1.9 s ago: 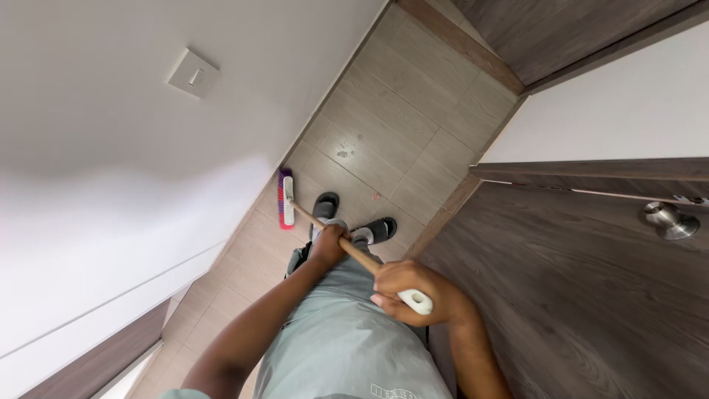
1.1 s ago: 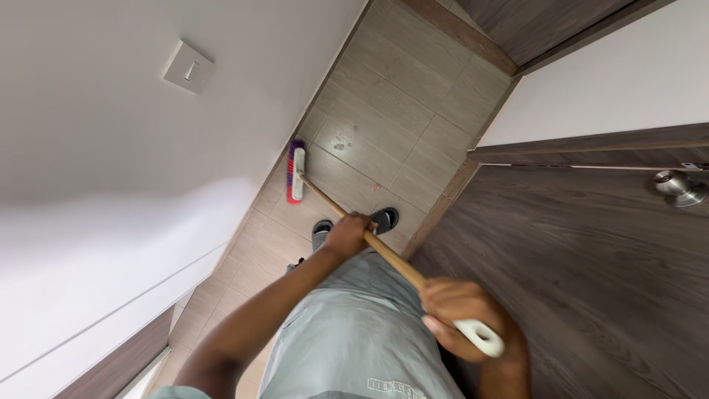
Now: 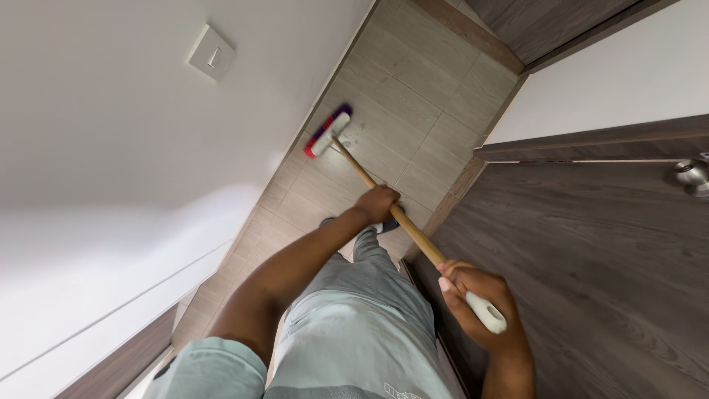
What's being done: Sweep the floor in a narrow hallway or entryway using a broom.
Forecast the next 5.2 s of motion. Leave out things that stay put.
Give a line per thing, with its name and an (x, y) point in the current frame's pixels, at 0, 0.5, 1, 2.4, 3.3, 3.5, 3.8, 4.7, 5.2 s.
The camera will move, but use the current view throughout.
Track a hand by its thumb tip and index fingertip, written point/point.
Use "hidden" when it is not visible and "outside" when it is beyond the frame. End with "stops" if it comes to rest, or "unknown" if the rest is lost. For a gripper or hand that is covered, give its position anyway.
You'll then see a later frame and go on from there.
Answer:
wooden-handled broom with red and purple bristles: (368, 181) (374, 183) (363, 158) (386, 226) (408, 207) (430, 214) (434, 196) (475, 256) (463, 179)
left hand: (397, 206)/(395, 203) (418, 209)/(410, 210) (394, 178)/(391, 177) (379, 267)/(378, 264) (370, 236)/(380, 230) (388, 239)/(390, 236) (385, 218)/(387, 216) (411, 263)/(412, 269) (396, 180)/(396, 182)
right hand: (441, 283)/(458, 299) (487, 281)/(495, 313) (451, 239)/(453, 260) (425, 331)/(442, 361) (448, 310)/(462, 333) (454, 312)/(472, 332) (473, 298)/(487, 324) (511, 385)/outside (471, 267)/(468, 287)

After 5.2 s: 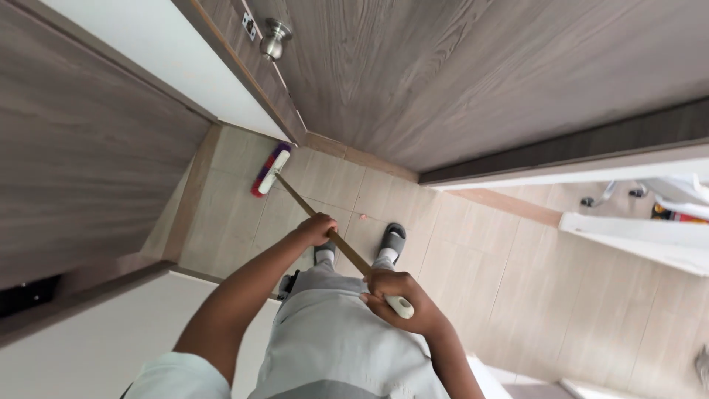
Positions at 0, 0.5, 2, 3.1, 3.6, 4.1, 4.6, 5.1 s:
wooden-handled broom with red and purple bristles: (309, 209) (337, 228) (344, 196) (277, 158) (282, 157) (269, 149) (365, 206) (305, 172)
left hand: (330, 235)/(332, 234) (358, 262)/(360, 262) (350, 220)/(351, 222) (292, 201)/(296, 200) (301, 199)/(298, 194) (291, 175)/(278, 170) (360, 232)/(363, 231) (305, 205)/(312, 202)
right hand: (367, 296)/(388, 304) (357, 345)/(385, 364) (384, 315)/(403, 329) (261, 247)/(270, 268) (238, 219)/(254, 252) (292, 203)/(298, 231) (379, 294)/(390, 322) (343, 253)/(356, 276)

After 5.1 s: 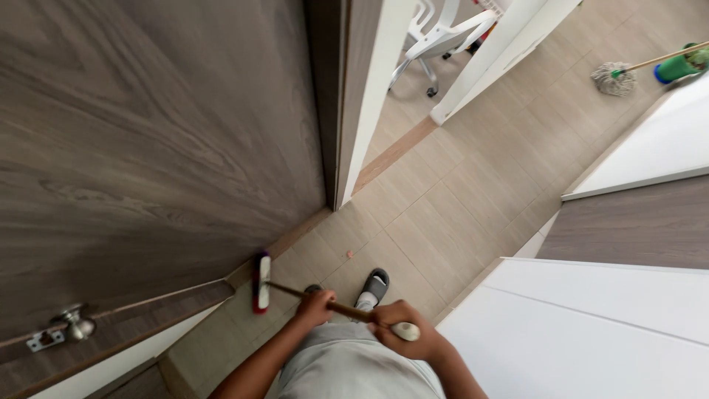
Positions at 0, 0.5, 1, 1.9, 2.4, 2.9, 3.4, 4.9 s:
wooden-handled broom with red and purple bristles: (299, 294) (359, 268) (287, 297) (358, 248) (406, 244) (359, 285) (401, 282) (351, 317)
left hand: (330, 308)/(333, 301) (386, 290)/(388, 287) (325, 303)/(323, 303) (377, 271)/(378, 270) (422, 269)/(424, 267) (379, 294)/(380, 295) (428, 303)/(432, 301) (372, 318)/(375, 317)
right hand: (370, 332)/(396, 338) (421, 339)/(451, 346) (362, 314)/(386, 322) (438, 289)/(457, 306) (500, 293)/(521, 314) (437, 319)/(455, 321) (480, 378)/(499, 385) (440, 364)/(457, 366)

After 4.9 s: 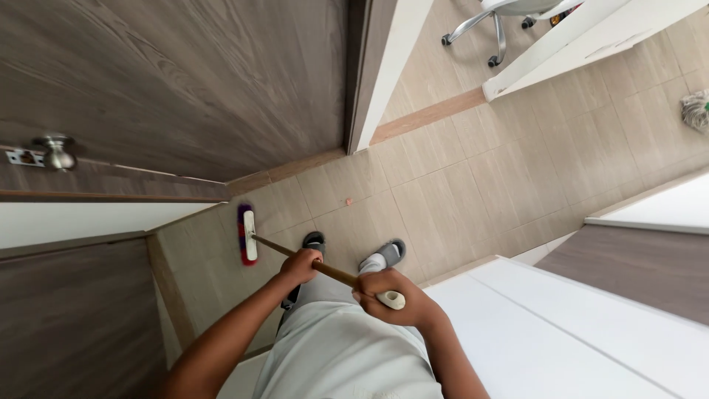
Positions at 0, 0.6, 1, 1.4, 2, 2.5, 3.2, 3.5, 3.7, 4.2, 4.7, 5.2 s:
wooden-handled broom with red and purple bristles: (288, 253) (453, 215) (413, 224) (489, 191) (489, 183) (555, 140) (499, 166) (481, 159) (429, 160) (469, 149) (428, 157) (464, 146)
left hand: (316, 263)/(319, 264) (461, 234)/(464, 231) (418, 234)/(420, 236) (495, 215)/(498, 212) (479, 203)/(483, 199) (547, 156)/(549, 151) (506, 169)/(506, 162) (488, 161)/(488, 156) (437, 162)/(436, 159) (483, 154)/(481, 147) (439, 164)/(439, 158) (477, 155)/(479, 148)
right hand: (363, 301)/(379, 304) (572, 287)/(606, 297) (535, 253)/(559, 255) (641, 236)/(672, 247) (645, 178)/(666, 179) outside (652, 94)/(680, 104) (655, 80)/(677, 93) (562, 107)/(576, 119) (607, 82)/(634, 98) (554, 121)/(571, 128) (607, 86)/(625, 104)

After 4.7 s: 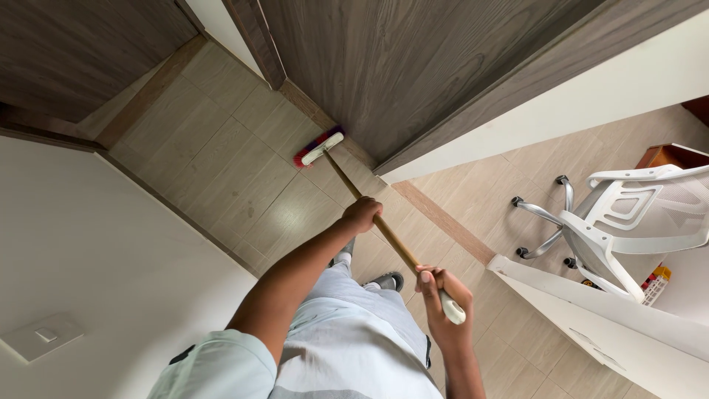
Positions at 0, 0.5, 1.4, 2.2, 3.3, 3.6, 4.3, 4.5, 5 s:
wooden-handled broom with red and purple bristles: (356, 193) (380, 217) (330, 275) (331, 308) (251, 337) (202, 306) (211, 353) (200, 322) (211, 347)
left hand: (373, 218)/(377, 215) (395, 246)/(402, 243) (382, 286)/(385, 285) (393, 284)/(391, 287) (329, 307)/(329, 304) (277, 270)/(274, 276) (291, 319)/(288, 320) (270, 288)/(269, 292) (280, 309)/(279, 311)
right hand: (424, 273)/(428, 294) (474, 297)/(467, 325) (390, 357)/(405, 370) (368, 383)/outside outside outside outside outside outside

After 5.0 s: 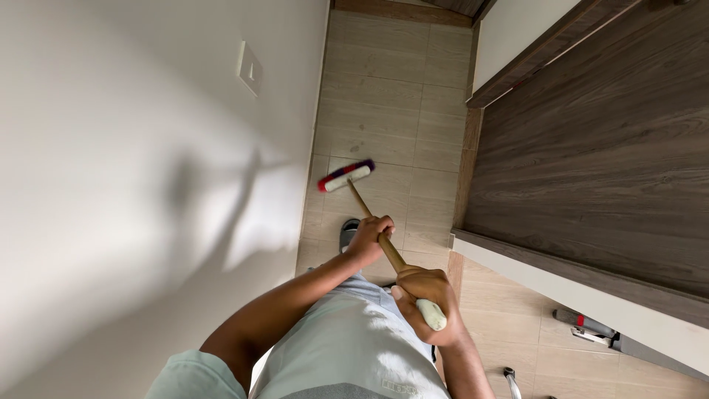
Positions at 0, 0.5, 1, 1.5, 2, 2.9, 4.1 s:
wooden-handled broom with red and purple bristles: (367, 212) (348, 179) (353, 221) (349, 187) (358, 208) (359, 215) (365, 238)
left hand: (392, 230)/(390, 230) (369, 200)/(365, 199) (386, 235)/(375, 243) (370, 207)/(365, 209) (381, 230)/(381, 228) (382, 234)/(381, 231) (389, 252)/(388, 251)
right hand: (395, 290)/(415, 305) (357, 274)/(377, 284) (386, 300)/(415, 309) (373, 282)/(394, 296) (387, 292)/(413, 304) (383, 295)/(405, 308) (414, 320)/(443, 330)

